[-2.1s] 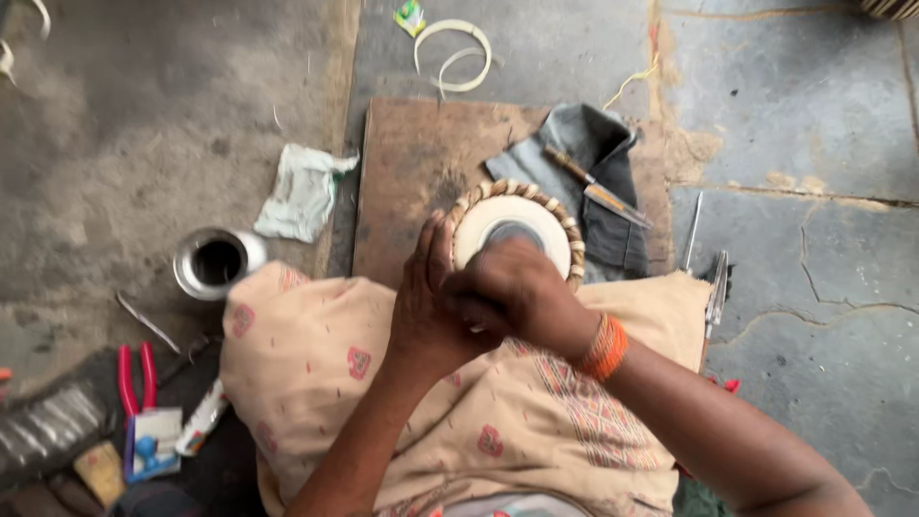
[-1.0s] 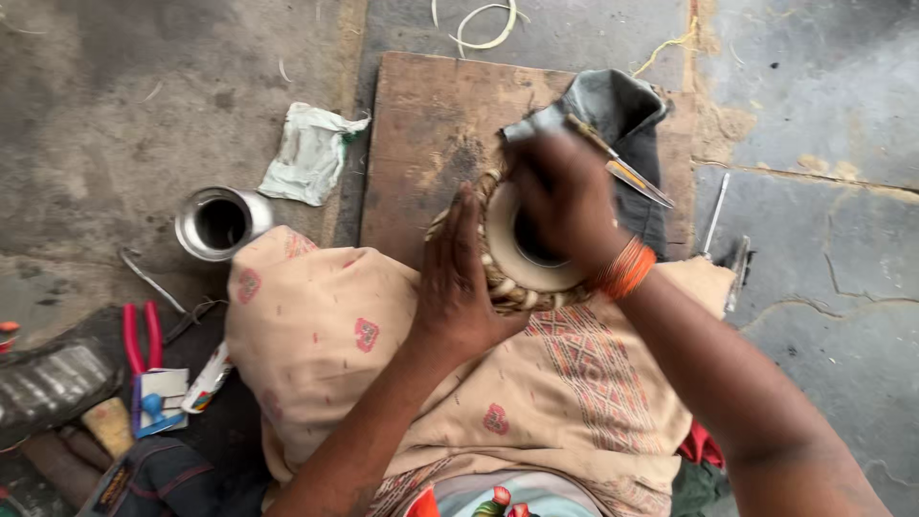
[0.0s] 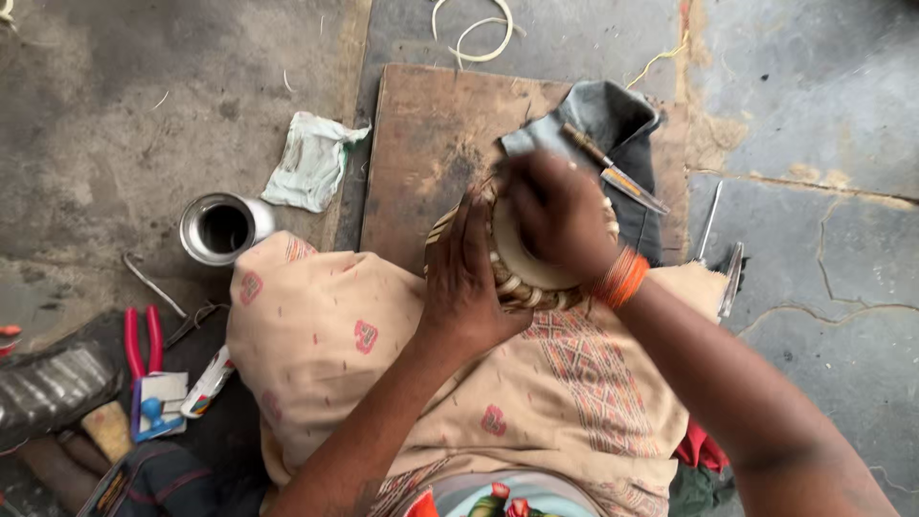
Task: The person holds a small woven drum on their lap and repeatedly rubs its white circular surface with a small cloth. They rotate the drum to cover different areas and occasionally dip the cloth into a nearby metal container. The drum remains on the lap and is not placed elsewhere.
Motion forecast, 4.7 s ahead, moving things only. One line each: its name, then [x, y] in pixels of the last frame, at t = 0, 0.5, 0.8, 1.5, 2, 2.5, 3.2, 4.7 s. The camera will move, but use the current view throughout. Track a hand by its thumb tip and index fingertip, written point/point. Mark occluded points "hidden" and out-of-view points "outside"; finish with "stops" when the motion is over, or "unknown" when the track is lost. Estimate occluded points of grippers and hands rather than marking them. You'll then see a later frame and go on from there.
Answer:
small dark polishing stone: [528, 190] [554, 176] [569, 169] [577, 165] [515, 239] [569, 150] [570, 152] [562, 146]
left hand: [531, 303]/[479, 198] [522, 305]/[461, 195] [519, 302]/[460, 198] [526, 300]/[473, 197] [547, 295]/[488, 197] [541, 302]/[488, 198] [547, 304]/[493, 194] [537, 305]/[487, 197]
right hand: [512, 185]/[504, 168] [527, 182]/[526, 166] [539, 183]/[538, 175] [549, 171]/[546, 161] [515, 201]/[511, 189] [535, 164]/[534, 156] [536, 161]/[539, 157] [527, 152]/[528, 146]

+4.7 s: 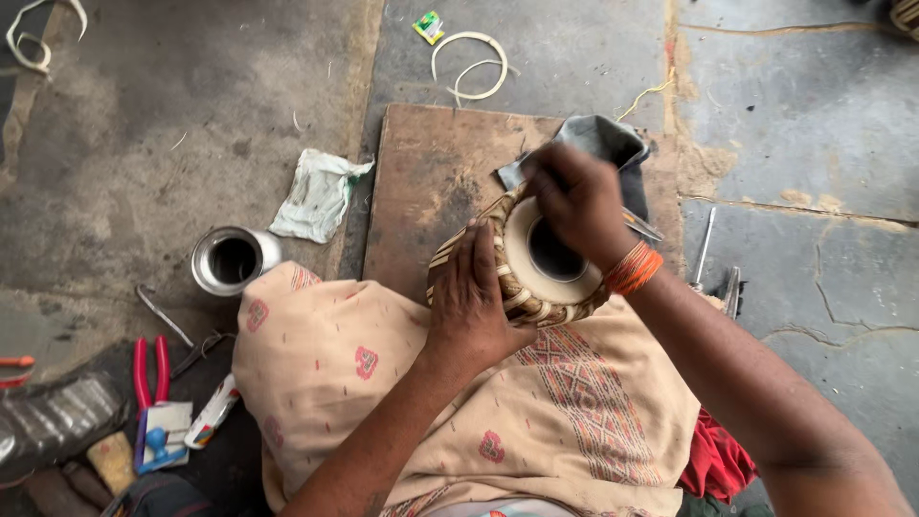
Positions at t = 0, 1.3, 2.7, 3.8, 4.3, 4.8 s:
small drum with woven rim: [540, 256] [493, 280] [475, 274] [445, 262] stops
small dark polishing stone: [554, 178] hidden hidden [392, 209] hidden hidden
left hand: [536, 330]/[484, 226] [496, 275]/[473, 236] [507, 250]/[490, 256] [438, 216]/[434, 215] [437, 243]/[434, 241] [422, 230]/[425, 225]
right hand: [521, 184]/[522, 178] [518, 282]/[538, 224] [493, 350]/[555, 262] [456, 338]/[521, 228] [455, 340]/[518, 229] [449, 333]/[508, 227]

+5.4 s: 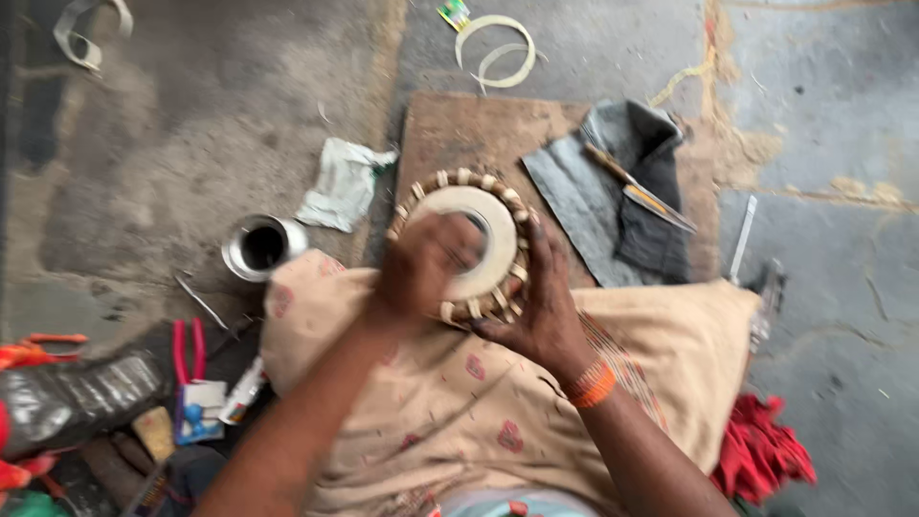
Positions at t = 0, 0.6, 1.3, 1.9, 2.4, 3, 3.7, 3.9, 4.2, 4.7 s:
left hand: [433, 215]/[435, 210] [459, 227]/[459, 215] [509, 258]/[499, 248] [502, 204]/[503, 201] [504, 194]/[505, 189] [528, 209]/[517, 213] [524, 194]/[535, 178] [516, 146]/[503, 145] [526, 172]/[521, 167] [530, 178]/[524, 171]
right hand: [468, 326]/[534, 214] [474, 325]/[538, 217] [481, 325]/[546, 220] [484, 323]/[549, 223] [483, 317]/[553, 216] [477, 314]/[543, 204] [482, 301]/[553, 197] [482, 301]/[557, 196] [479, 304]/[551, 199] [480, 310]/[556, 207]

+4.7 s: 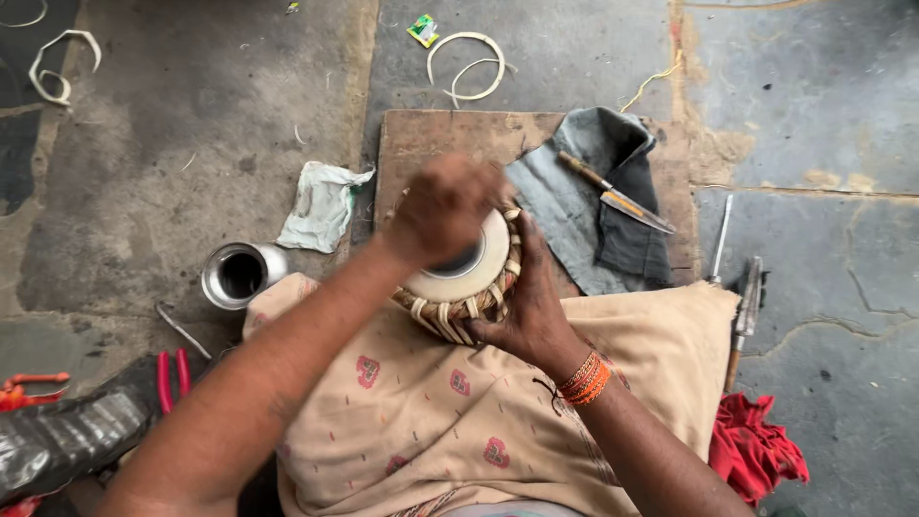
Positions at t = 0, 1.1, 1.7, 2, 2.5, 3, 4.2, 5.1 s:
left hand: [502, 192]/[495, 185] [498, 207]/[477, 199] [482, 187]/[470, 188] [476, 199]/[470, 199] [471, 186]/[469, 180] [504, 210]/[503, 196] [496, 168]/[483, 163] [526, 224]/[523, 207]

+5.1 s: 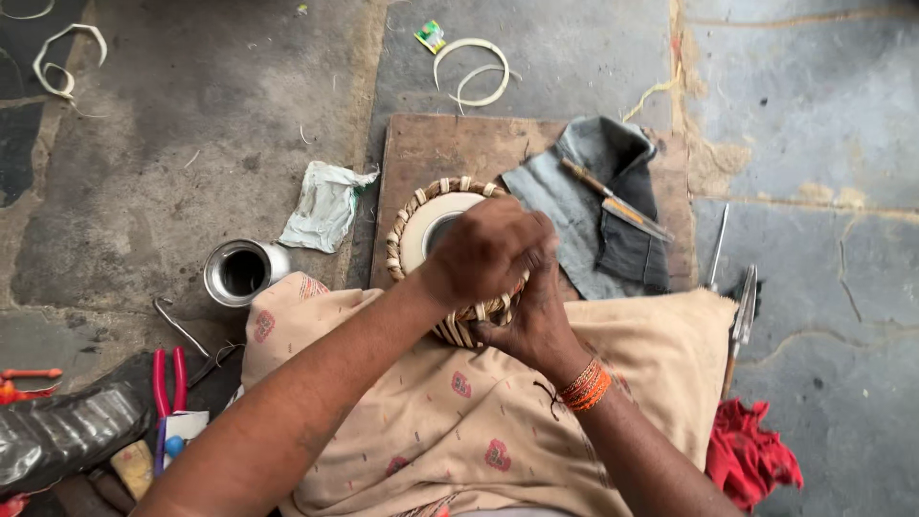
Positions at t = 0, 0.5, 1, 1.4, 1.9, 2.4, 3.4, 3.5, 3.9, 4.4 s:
small drum with woven rim: [459, 258] [464, 265] [455, 255] [463, 264] [481, 277] [487, 276] [485, 273] [488, 281] [489, 285] [500, 300]
left hand: [532, 228]/[530, 211] [468, 212]/[464, 205] [492, 260]/[484, 254] [509, 247]/[500, 242] [522, 220]/[515, 217] [554, 262]/[547, 258] [543, 309]/[542, 295] [527, 265]/[523, 244] [536, 242]/[522, 182] [514, 217]/[539, 222]
right hand: [470, 327]/[536, 223] [471, 328]/[540, 222] [464, 335]/[532, 229] [471, 342]/[505, 249] [481, 341]/[545, 243] [490, 351]/[564, 252] [484, 360]/[541, 266] [488, 357]/[565, 257] [498, 308]/[520, 270] [511, 288]/[506, 270]

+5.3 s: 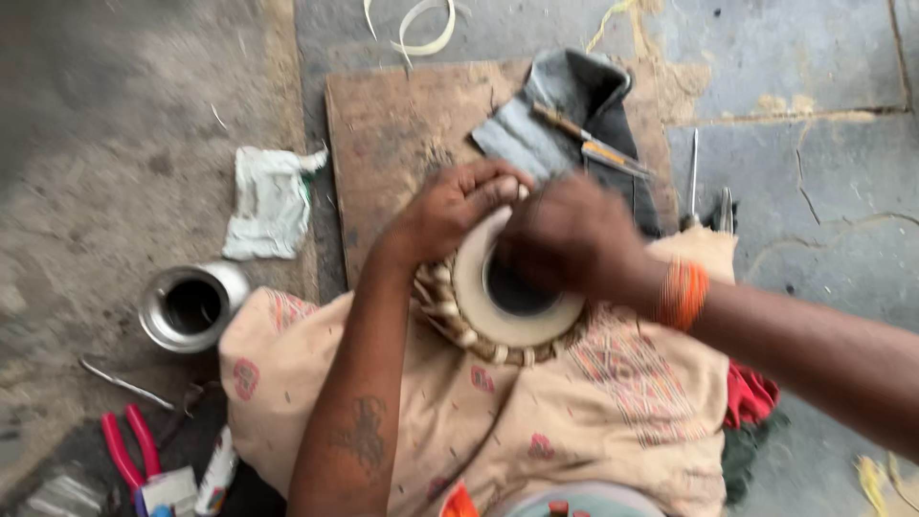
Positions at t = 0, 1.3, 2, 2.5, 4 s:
small drum with woven rim: [508, 286] [509, 267] [510, 276] [504, 275] [516, 274]
left hand: [514, 190]/[525, 190] [507, 182]/[523, 189] [505, 181]/[524, 189] [496, 179]/[516, 187] [503, 159]/[524, 165]
right hand: [517, 241]/[512, 222] [518, 258]/[526, 236] [507, 233]/[502, 213] [503, 277]/[499, 256] [480, 236]/[468, 217]

